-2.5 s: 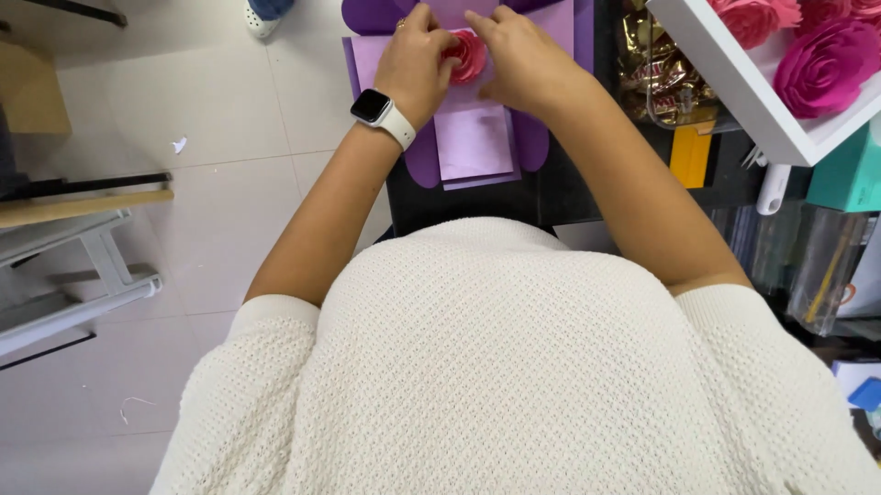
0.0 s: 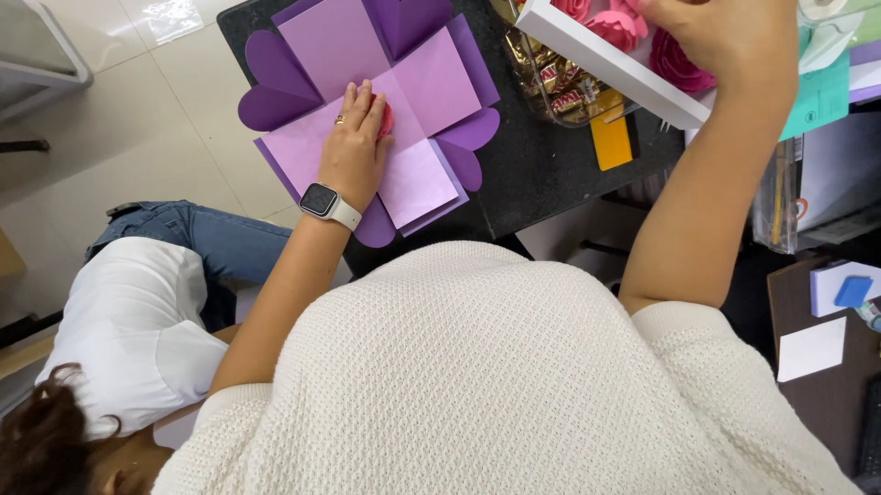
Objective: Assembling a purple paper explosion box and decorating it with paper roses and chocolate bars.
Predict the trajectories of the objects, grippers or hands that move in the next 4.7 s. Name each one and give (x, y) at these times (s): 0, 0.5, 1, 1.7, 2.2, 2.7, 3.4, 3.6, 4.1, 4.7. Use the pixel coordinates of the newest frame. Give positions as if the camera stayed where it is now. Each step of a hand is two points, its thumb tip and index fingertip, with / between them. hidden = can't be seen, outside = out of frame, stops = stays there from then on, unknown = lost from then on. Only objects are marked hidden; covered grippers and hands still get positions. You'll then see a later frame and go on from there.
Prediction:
large pink paper rose: (384, 120) (385, 116) (383, 114) (374, 117) (371, 119) (362, 123) (365, 120) stops
left hand: (386, 133)/(382, 95) (390, 129)/(381, 85) (389, 132)/(373, 87) (378, 125)/(370, 100) (381, 130)/(371, 104) (383, 140)/(368, 104) (360, 140)/(354, 119) (367, 142)/(354, 109) (362, 142)/(350, 103) (372, 142)/(359, 102)

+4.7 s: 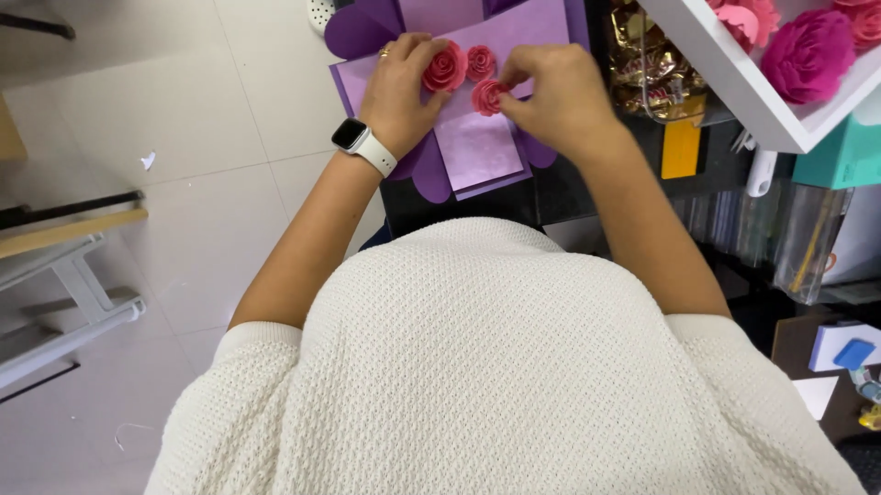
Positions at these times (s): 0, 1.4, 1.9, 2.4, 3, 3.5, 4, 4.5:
large pink paper rose: (443, 66) (447, 65) (447, 65) (447, 65) (444, 70) (468, 76) (459, 75) (452, 71)
green paper leaf sprig: hidden hidden hidden outside (394, 66) (416, 48) (439, 47) (432, 43)
left hand: (445, 91)/(445, 44) (416, 60)/(415, 44) (407, 31)/(401, 12) outside (381, 51)/(383, 36) (376, 50)/(410, 29) (417, 49)/(437, 40) (396, 57)/(420, 34)

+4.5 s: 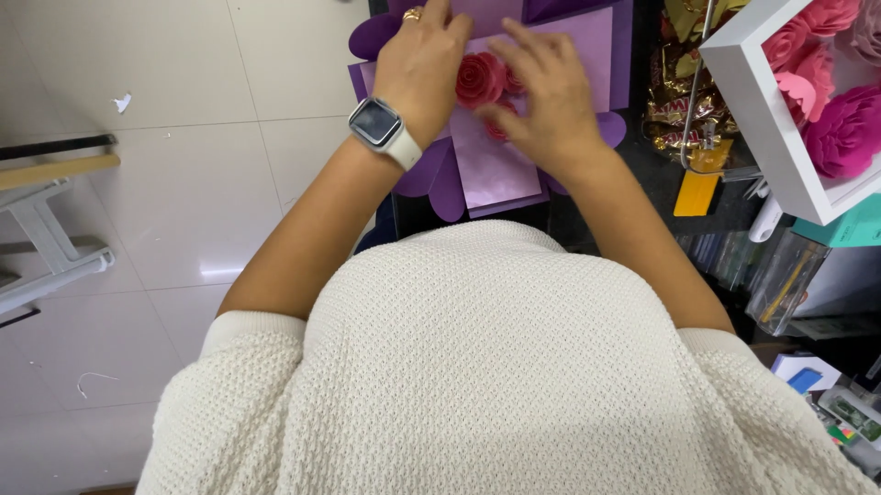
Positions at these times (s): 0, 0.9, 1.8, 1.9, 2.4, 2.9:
small pink paper rose: (515, 80) (513, 58) (512, 56) (512, 54) (514, 54) (503, 63)
small pink paper rose: (496, 128) (496, 128) (502, 107) (504, 103) (507, 98) (495, 105)
left hand: (424, 62)/(454, 42) (474, 97)/(477, 60) (476, 94)/(478, 62) (475, 93)/(479, 63) (476, 94)/(479, 63) (480, 106)/(486, 57)
right hand: (486, 105)/(492, 42) (506, 80)/(490, 44) (498, 129)/(498, 86) (497, 122)/(495, 78) (503, 112)/(497, 75) (529, 113)/(534, 58)

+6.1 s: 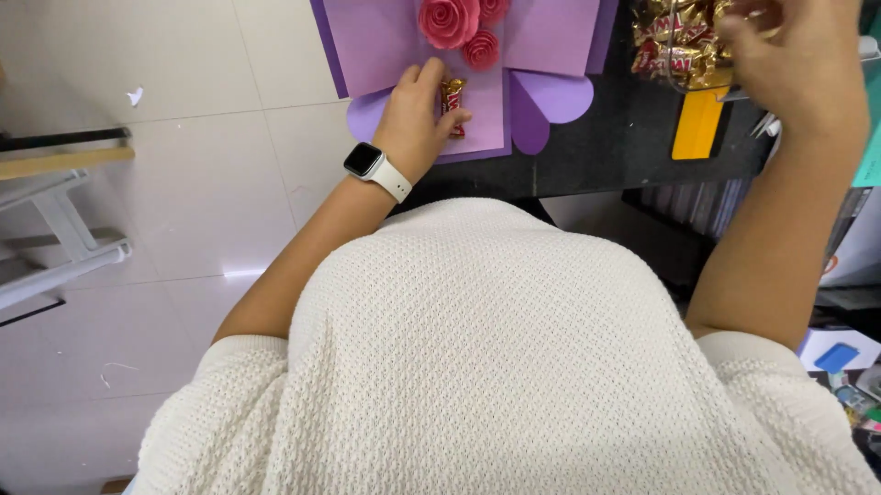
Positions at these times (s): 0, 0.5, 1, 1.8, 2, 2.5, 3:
mini Twix bar: (453, 106) (459, 105) (460, 124) (459, 122) (461, 121) (461, 124) (460, 133)
mini Twix bar: hidden hidden hidden (483, 115) (479, 122) (477, 128) (479, 134)
left hand: (465, 116)/(443, 90) (450, 135)/(467, 82) (454, 135)/(462, 96) (447, 137)/(460, 107) (450, 139)/(457, 112) (459, 143)/(470, 94) (450, 145)/(456, 124)
right hand: (704, 34)/(718, 17) (639, 45)/(675, 35) (688, 79)/(709, 52) (481, 115)/(496, 99) (480, 135)/(478, 96) (480, 151)/(471, 100) (481, 151)/(485, 118)

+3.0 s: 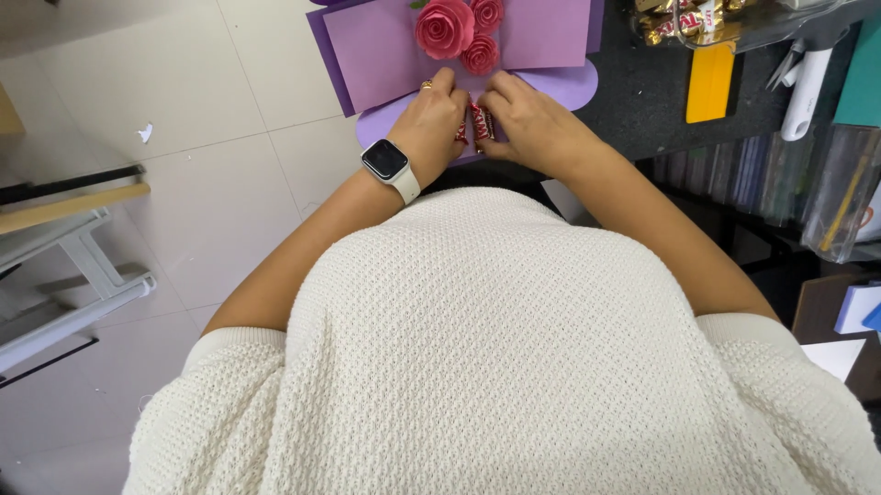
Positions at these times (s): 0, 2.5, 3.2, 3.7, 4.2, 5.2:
mini Twix bar: (461, 127) (456, 106) (465, 111) stops
mini Twix bar: (480, 124) (484, 100) (491, 102) stops
left hand: (452, 139)/(457, 117) (478, 179)/(504, 116) (418, 60)/(417, 23) (417, 36)/(416, 10) (404, 32)/(400, 8) outside
right hand: (484, 141)/(485, 107) (617, 0)/outside unknown

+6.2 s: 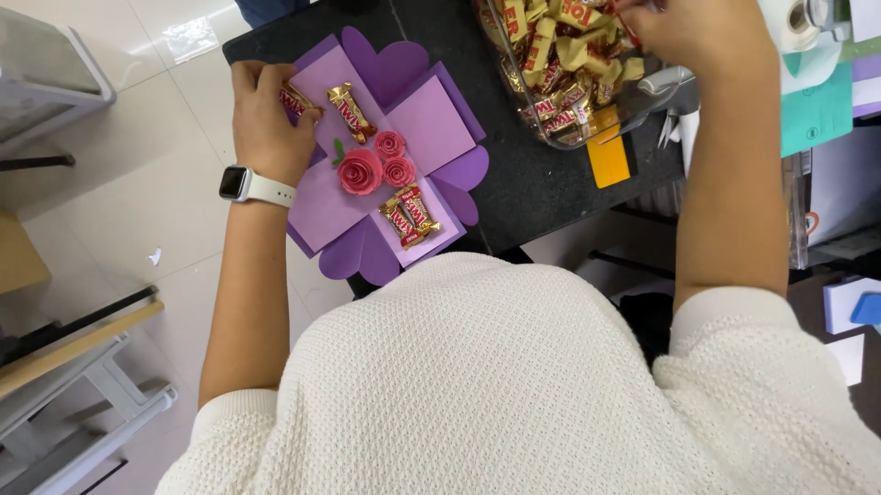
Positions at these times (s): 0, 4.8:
mini Twix bar: (296, 100) (294, 130)
left hand: (314, 110)/(293, 71) (330, 161)/(335, 154)

